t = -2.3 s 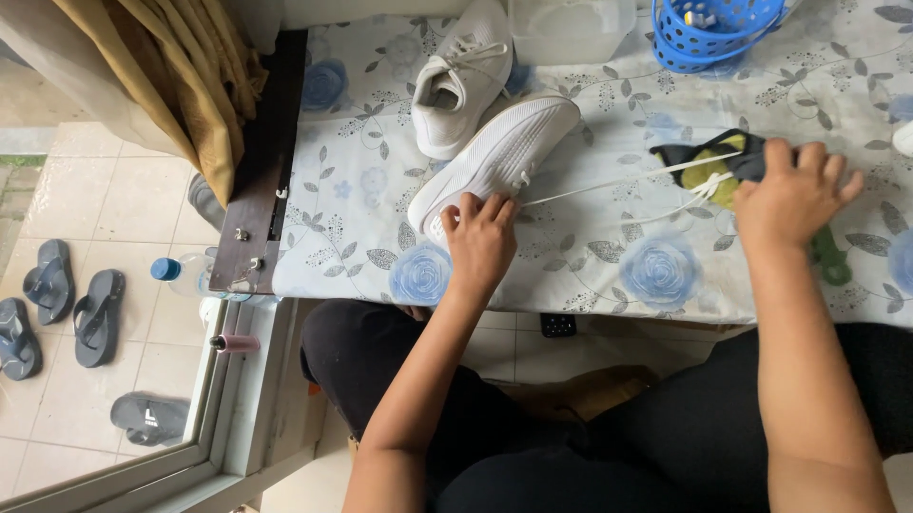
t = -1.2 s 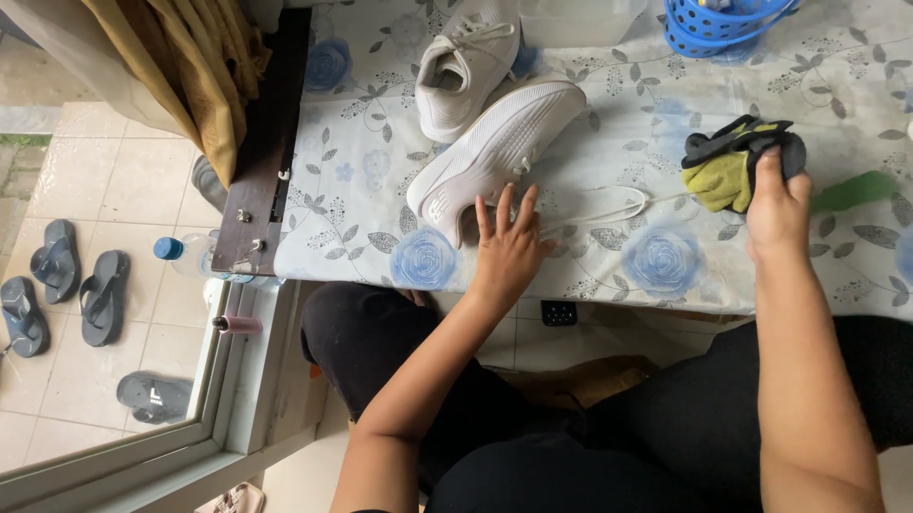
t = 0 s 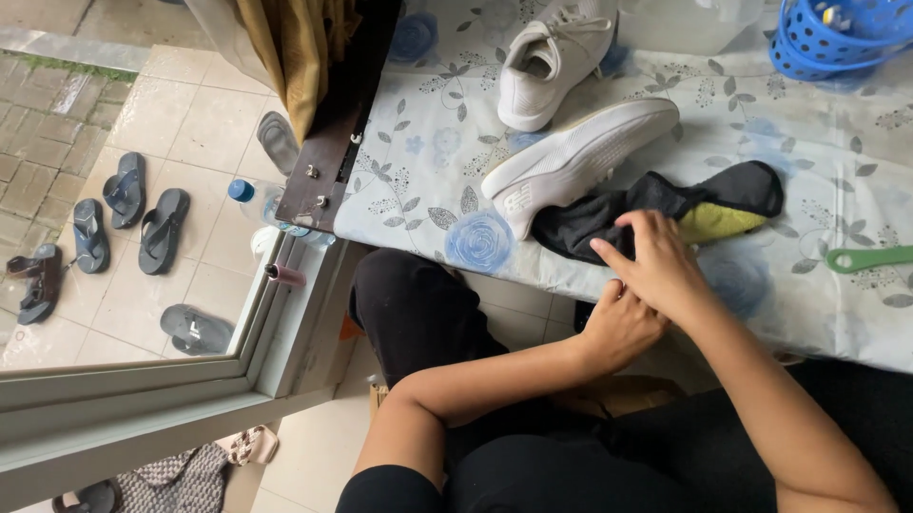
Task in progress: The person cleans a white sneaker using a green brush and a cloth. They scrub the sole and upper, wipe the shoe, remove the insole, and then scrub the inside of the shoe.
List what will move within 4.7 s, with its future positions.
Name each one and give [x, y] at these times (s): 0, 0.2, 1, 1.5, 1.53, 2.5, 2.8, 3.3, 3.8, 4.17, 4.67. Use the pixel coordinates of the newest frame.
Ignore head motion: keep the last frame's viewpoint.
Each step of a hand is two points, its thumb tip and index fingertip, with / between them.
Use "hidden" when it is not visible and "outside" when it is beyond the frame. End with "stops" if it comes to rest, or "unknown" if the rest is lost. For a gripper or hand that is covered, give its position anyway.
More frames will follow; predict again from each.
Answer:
white sneaker: [575, 161] [575, 161] [584, 156] [592, 153] [590, 153] [588, 156] [594, 173] stops
gray and yellow cloth: [659, 214] [664, 215] [690, 210] [744, 211] [743, 211] [794, 203] [795, 205] [735, 214] [733, 214] [733, 215] [729, 220]
left hand: [661, 309]/[652, 314] [661, 314]/[651, 313] [609, 210]/[618, 173] [620, 220]/[623, 197] [627, 224]/[630, 196] [643, 219]/[618, 233] [656, 237]/[647, 217] [683, 258]/[680, 241] [674, 252]/[691, 237] [680, 262]/[667, 255] [661, 264]/[676, 228]
right hand: [596, 251]/[616, 226] [600, 248]/[623, 220] [643, 243]/[644, 233] [736, 244]/[737, 231] [730, 245]/[730, 233] [841, 220]/[850, 194] [844, 234]/[842, 204] [733, 249]/[714, 233] [720, 246]/[705, 236] [724, 246]/[708, 233] [751, 257]/[736, 230]

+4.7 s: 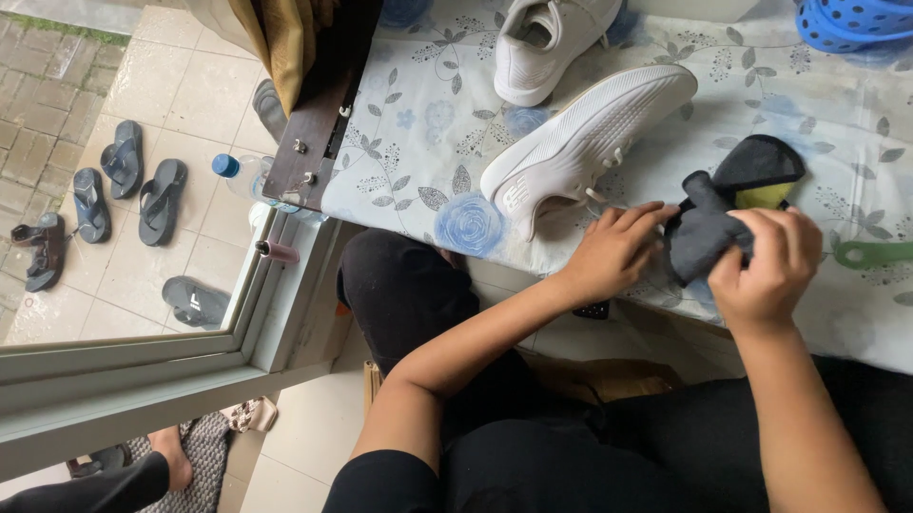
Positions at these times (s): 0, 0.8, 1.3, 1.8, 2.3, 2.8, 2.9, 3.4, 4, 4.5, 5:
white sneaker: [585, 145] [585, 145] [601, 138] [595, 149] [596, 144] [610, 139] [609, 142] [589, 141] [634, 174] [622, 169] [611, 169]
gray and yellow cloth: [732, 202] [768, 195] [800, 203] [831, 211] [703, 235] [820, 212] [802, 213] [792, 213] [887, 215] [827, 168] [619, 140]
left hand: [657, 247]/[676, 209] [667, 247]/[648, 258] [578, 181]/[561, 211] [661, 280]/[671, 237] [648, 242]/[656, 230] [605, 199]/[609, 156] [589, 206]/[602, 181] [605, 217]/[594, 227] [686, 166]/[699, 161] [624, 206]/[560, 130] [619, 204]/[549, 142]
right hand: [752, 243]/[738, 214] [846, 220]/[837, 190] unknown

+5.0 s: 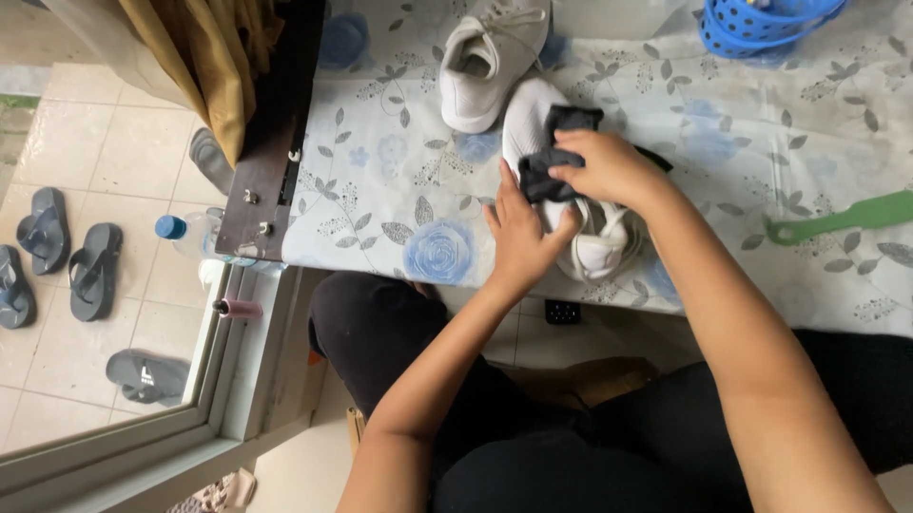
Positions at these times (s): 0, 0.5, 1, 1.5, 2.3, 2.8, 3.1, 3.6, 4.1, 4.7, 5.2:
white sneaker: [564, 182] [584, 198] [586, 190] [585, 190] [585, 192] [589, 192] [581, 188] [558, 197] [561, 209] [575, 192] [575, 184]
gray and yellow cloth: [566, 154] [601, 117] [741, 104] [596, 168] [625, 129] [592, 97] [635, 171] [637, 203] [622, 298] [604, 291] [597, 158]
left hand: [577, 215]/[503, 163] [576, 232]/[503, 159] [577, 229]/[499, 159] [579, 226]/[491, 150] [576, 225]/[501, 151] [578, 225]/[497, 152] [574, 223]/[509, 150] [564, 226]/[524, 156] [564, 225]/[531, 156] [568, 222]/[532, 155] [568, 216]/[537, 144]
right hand: [555, 170]/[555, 151] [594, 129]/[602, 108] [767, 45]/[782, 39] [599, 170]/[584, 153] [580, 133]/[562, 102] [580, 114]/[569, 87] [624, 140]/[640, 131] [628, 169]/[650, 149] [636, 246]/[648, 227] [610, 284]/[636, 262] [585, 140]/[572, 110]

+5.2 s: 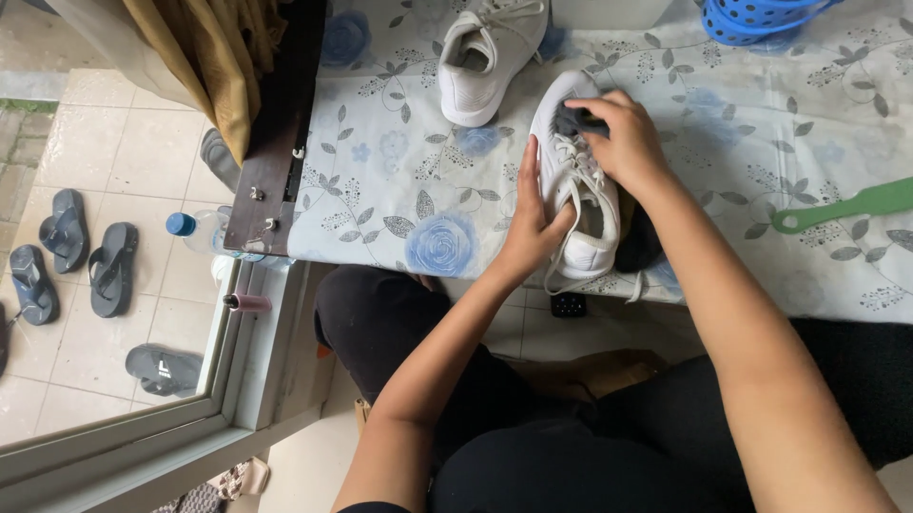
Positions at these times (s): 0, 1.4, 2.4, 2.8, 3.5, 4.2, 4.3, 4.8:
white sneaker: [575, 177] [581, 177] [594, 177] [598, 171] [603, 176] [610, 168] [610, 168] [607, 177]
gray and yellow cloth: [599, 150] [635, 97] [686, 214] [625, 240] [648, 245] [703, 214] [698, 200] [625, 134]
left hand: [569, 208]/[536, 138] [542, 195]/[496, 148] [562, 207]/[567, 171] [563, 209]/[573, 178] [581, 232]/[585, 184] [609, 257]/[571, 225] [612, 259]/[579, 227] [623, 260]/[584, 235]
right hand: [586, 132]/[572, 103] [652, 123]/[632, 83] [697, 228]/[735, 193] [590, 279]/[574, 265] [632, 260]/[651, 246] [738, 202]/[759, 181] [727, 192]/[747, 165] [621, 135]/[610, 114]

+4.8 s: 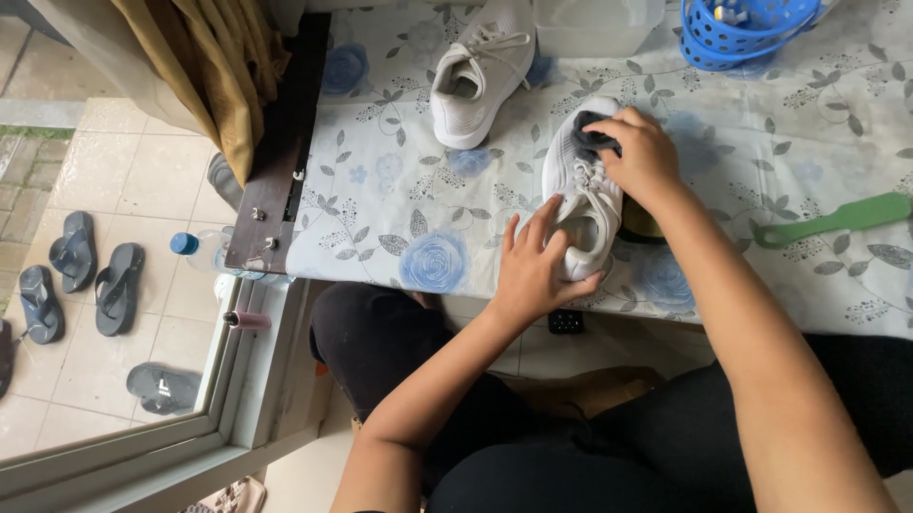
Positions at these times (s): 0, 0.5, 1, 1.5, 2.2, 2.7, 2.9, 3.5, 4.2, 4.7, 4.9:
white sneaker: [583, 190] [598, 186] [596, 191] [601, 195] [641, 148] [626, 160] [594, 164] [602, 165] [594, 159] [613, 176] [608, 176]
gray and yellow cloth: [606, 150] [629, 198] [788, 171] [802, 173] stops
left hand: [602, 269]/[564, 244] [605, 273]/[570, 249] [560, 243]/[548, 203] [511, 211]/[526, 192] [509, 299]/[548, 289] [582, 294]/[560, 269] [592, 267]/[520, 183] [580, 257]/[531, 185] [573, 252]/[529, 178] [580, 251]/[543, 183] [579, 253]/[545, 185]
right hand: [602, 151]/[591, 131] [626, 201]/[619, 178] [839, 137]/[872, 103] [606, 234]/[630, 177] [660, 199]/[684, 152] [641, 216]/[650, 185] [606, 238]/[608, 203] [584, 259]/[586, 252] [807, 238]/[790, 236] [651, 222]/[657, 224] [597, 247]/[602, 239]

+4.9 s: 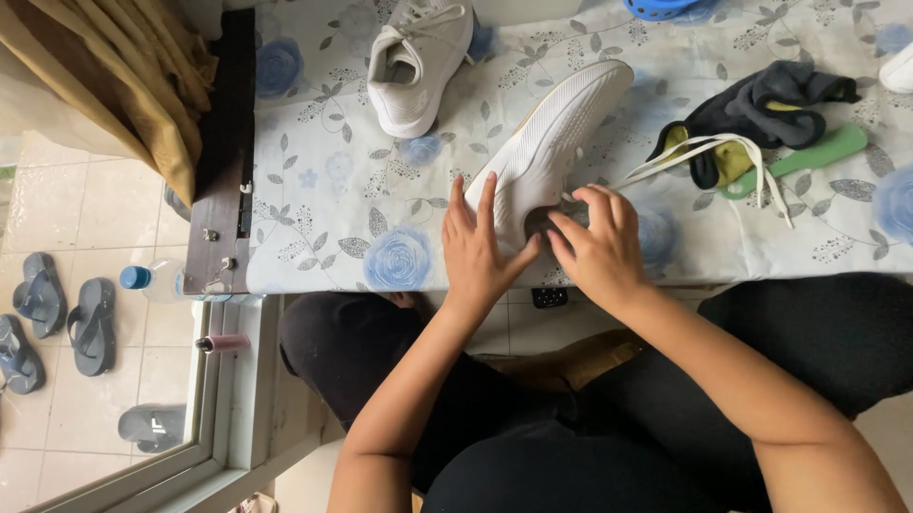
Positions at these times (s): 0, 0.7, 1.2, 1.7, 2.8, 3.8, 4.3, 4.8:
white sneaker: [551, 154] [539, 143] [567, 149] [604, 154] [580, 152] [586, 143] [527, 142] [556, 137]
left hand: [537, 236]/[490, 172] [528, 239]/[477, 170] [534, 233]/[516, 176] [541, 236]/[537, 187] [501, 194]/[507, 164] [502, 201]/[503, 164] [522, 239]/[508, 233] [519, 240]/[520, 240]
right hand: [556, 227]/[559, 218] [542, 193]/[571, 196] [555, 204]/[556, 204] [544, 227]/[557, 228] [520, 216]/[530, 218] [519, 199]/[521, 190] [552, 210]/[558, 215] [561, 213]/[573, 227]

